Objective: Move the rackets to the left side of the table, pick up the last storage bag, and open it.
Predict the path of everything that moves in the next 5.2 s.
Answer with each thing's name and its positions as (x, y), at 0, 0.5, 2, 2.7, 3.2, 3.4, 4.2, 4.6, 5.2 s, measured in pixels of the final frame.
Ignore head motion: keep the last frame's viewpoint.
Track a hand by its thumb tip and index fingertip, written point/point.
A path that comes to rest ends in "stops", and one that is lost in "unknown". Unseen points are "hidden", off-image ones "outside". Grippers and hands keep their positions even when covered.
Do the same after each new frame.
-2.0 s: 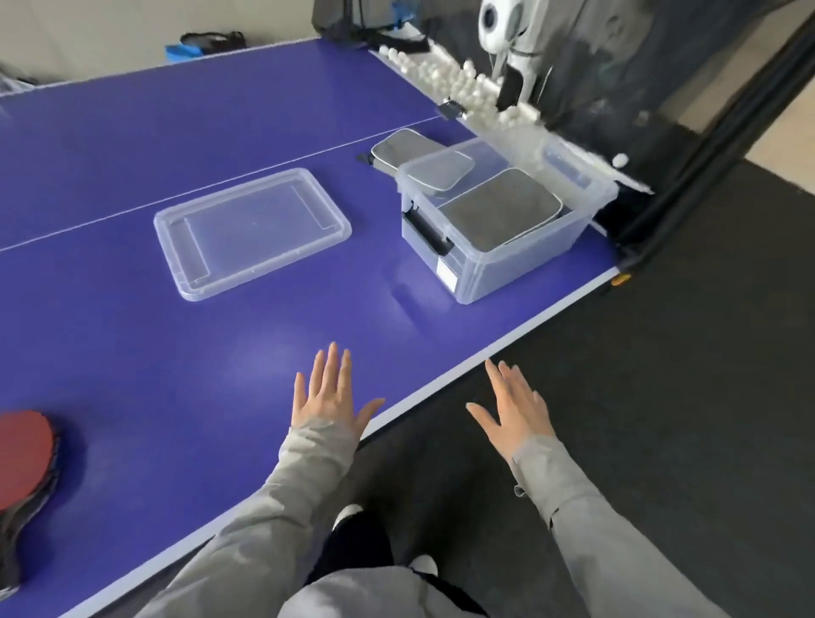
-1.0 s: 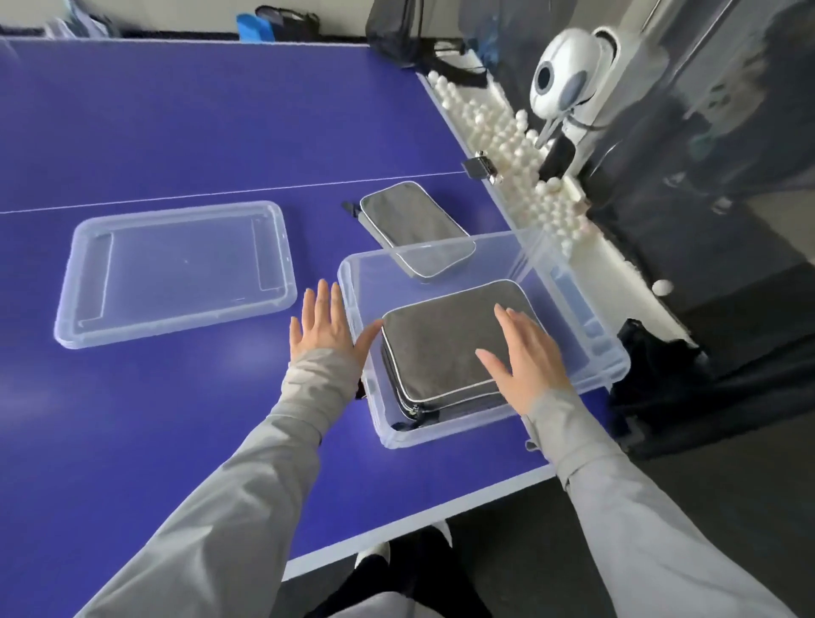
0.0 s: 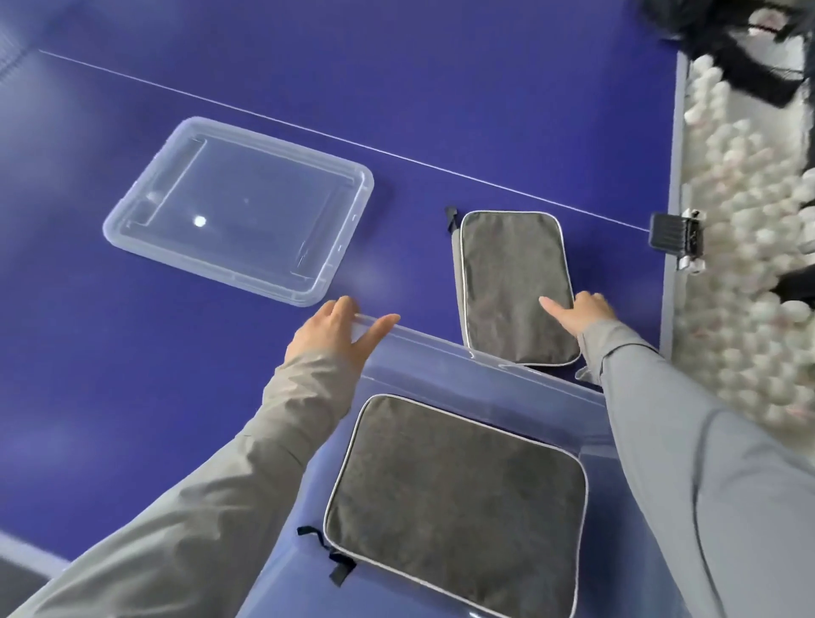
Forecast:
gray zippered racket bag with white piping: (517, 288) (518, 263) outside outside outside outside outside outside outside
left hand: (391, 315)/(352, 324) (392, 311)/(354, 318) outside outside outside outside outside outside outside
right hand: (540, 298)/(577, 305) (548, 268)/(593, 257) outside outside outside outside outside outside outside

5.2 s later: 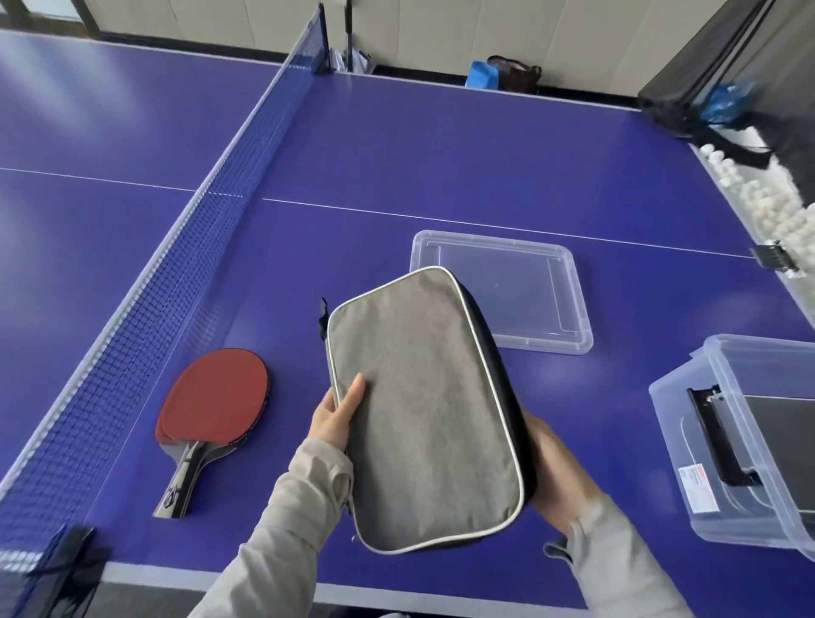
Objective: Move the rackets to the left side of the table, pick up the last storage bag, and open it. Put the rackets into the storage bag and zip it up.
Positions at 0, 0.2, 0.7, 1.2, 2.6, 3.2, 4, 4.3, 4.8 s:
gray zippered racket bag with white piping: (427, 410) (434, 413) (442, 426) (420, 459) (414, 468) stops
stacked pair of red table tennis rackets: (210, 412) (210, 412) (210, 412) (210, 412) (214, 408) (335, 403) (475, 440) stops
left hand: (368, 375)/(370, 380) (385, 381)/(380, 384) (446, 452)/(439, 401) (292, 470)/(292, 437) (204, 478)/(185, 489) (335, 475)/(319, 485) (485, 514)/(459, 509) (484, 512)/(457, 509) (470, 515)/(441, 504)
right hand: (504, 394)/(463, 408) (503, 409)/(456, 411) (441, 471)/(452, 421) (533, 492)/(535, 458) (520, 528)/(540, 482) (530, 528)/(542, 479) (530, 550)/(538, 499) (531, 566)/(540, 512) (530, 534)/(539, 486)

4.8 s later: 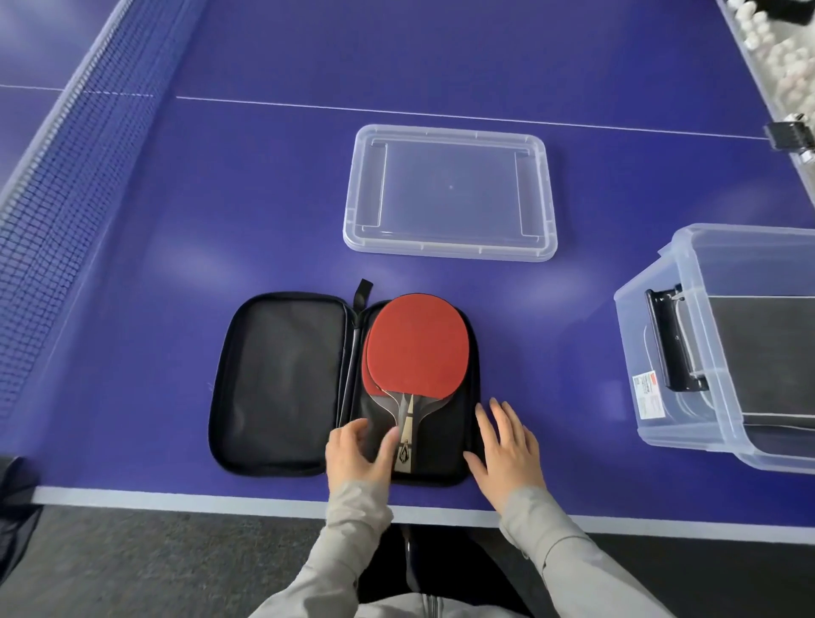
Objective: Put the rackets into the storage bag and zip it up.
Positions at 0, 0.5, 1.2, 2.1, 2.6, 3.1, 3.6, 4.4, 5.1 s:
gray zippered racket bag with white piping: (346, 387) (346, 387) (414, 386) (430, 391) (435, 385) (410, 326) (360, 322) (361, 356) (357, 391)
left hand: (398, 431)/(370, 421) (232, 435)/(217, 433) (472, 505)/(470, 441) (404, 374)/(387, 377) (417, 365)/(385, 345) (385, 322)/(345, 351) (333, 316)/(299, 344) (319, 349)/(297, 329) (341, 405)/(346, 323)
right hand: (466, 446)/(480, 400) (467, 446)/(480, 402) (473, 365)/(472, 370) (482, 380)/(490, 368) (495, 380)/(521, 358) (429, 415)/(450, 426) (440, 411)/(444, 431) (485, 357)/(487, 358) (474, 287)/(474, 282)

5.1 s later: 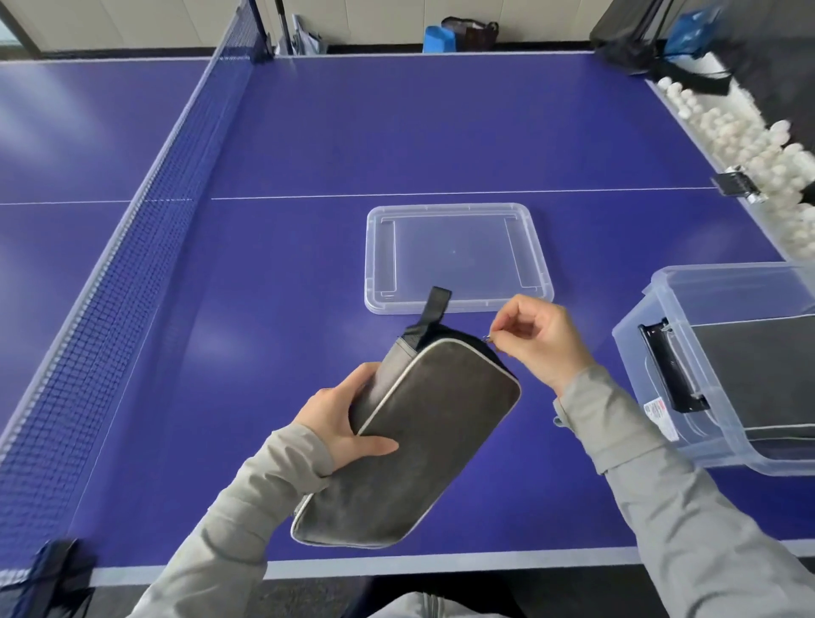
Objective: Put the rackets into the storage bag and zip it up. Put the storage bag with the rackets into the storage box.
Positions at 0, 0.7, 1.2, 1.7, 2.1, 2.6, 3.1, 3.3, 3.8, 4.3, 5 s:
gray zippered racket bag with white piping: (407, 436) (398, 416) (379, 362) (462, 397) (572, 467) (762, 568) outside outside (803, 348) (740, 367) (736, 368)
left hand: (398, 448)/(395, 377) (378, 415)/(355, 363) (346, 372)/(329, 372) (302, 362)/(318, 356) (494, 498)/(474, 433) outside/(664, 535) outside/(754, 442) outside/(764, 379) (802, 372)/(760, 329) (759, 383)/(691, 360) (743, 373)/(683, 349)
right hand: (496, 337)/(497, 333) (447, 334)/(458, 314) (419, 381)/(444, 372) (547, 441)/(552, 417) (750, 538)/(733, 490) outside outside outside outside outside outside

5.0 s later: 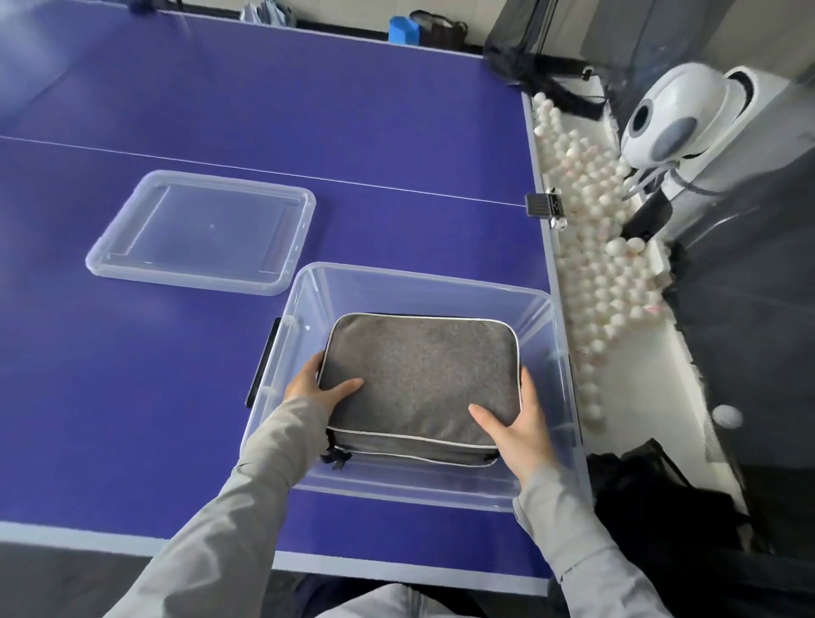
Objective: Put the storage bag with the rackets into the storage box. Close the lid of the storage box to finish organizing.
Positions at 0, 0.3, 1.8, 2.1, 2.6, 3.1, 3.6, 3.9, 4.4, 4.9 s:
clear plastic box lid: (206, 232) (206, 232) (206, 232) (206, 231) (194, 223) (199, 192) (390, 313) (410, 371) (421, 386) (424, 384)
left hand: (361, 381)/(333, 350) (362, 382)/(335, 356) (108, 260)/(77, 248) (136, 247)/(110, 248) (130, 239)/(90, 240) (108, 224)/(72, 224) (284, 356)/(238, 336) (303, 410)/(266, 389) (316, 420)/(271, 394) (301, 369)/(235, 351)
right hand: (467, 406)/(510, 361) (469, 407)/(509, 361) (261, 257)/(294, 251) (273, 266)/(307, 265) (260, 248)/(294, 242) (285, 216)/(335, 200) (500, 369)/(555, 344) (518, 441)/(575, 417) (525, 457)/(579, 435) (536, 400)/(593, 393)

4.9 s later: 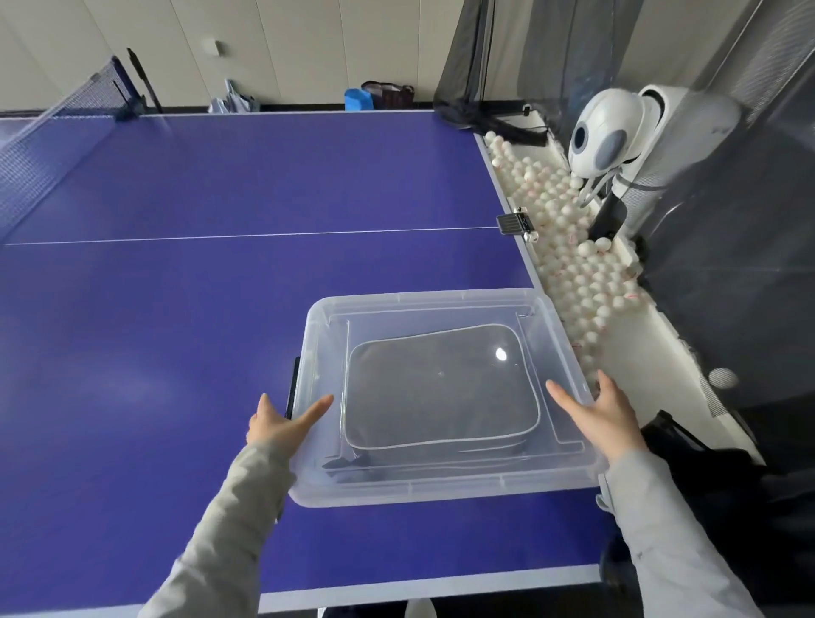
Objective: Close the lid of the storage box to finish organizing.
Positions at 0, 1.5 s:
left hand: (329, 397)/(263, 394) (335, 403)/(303, 406)

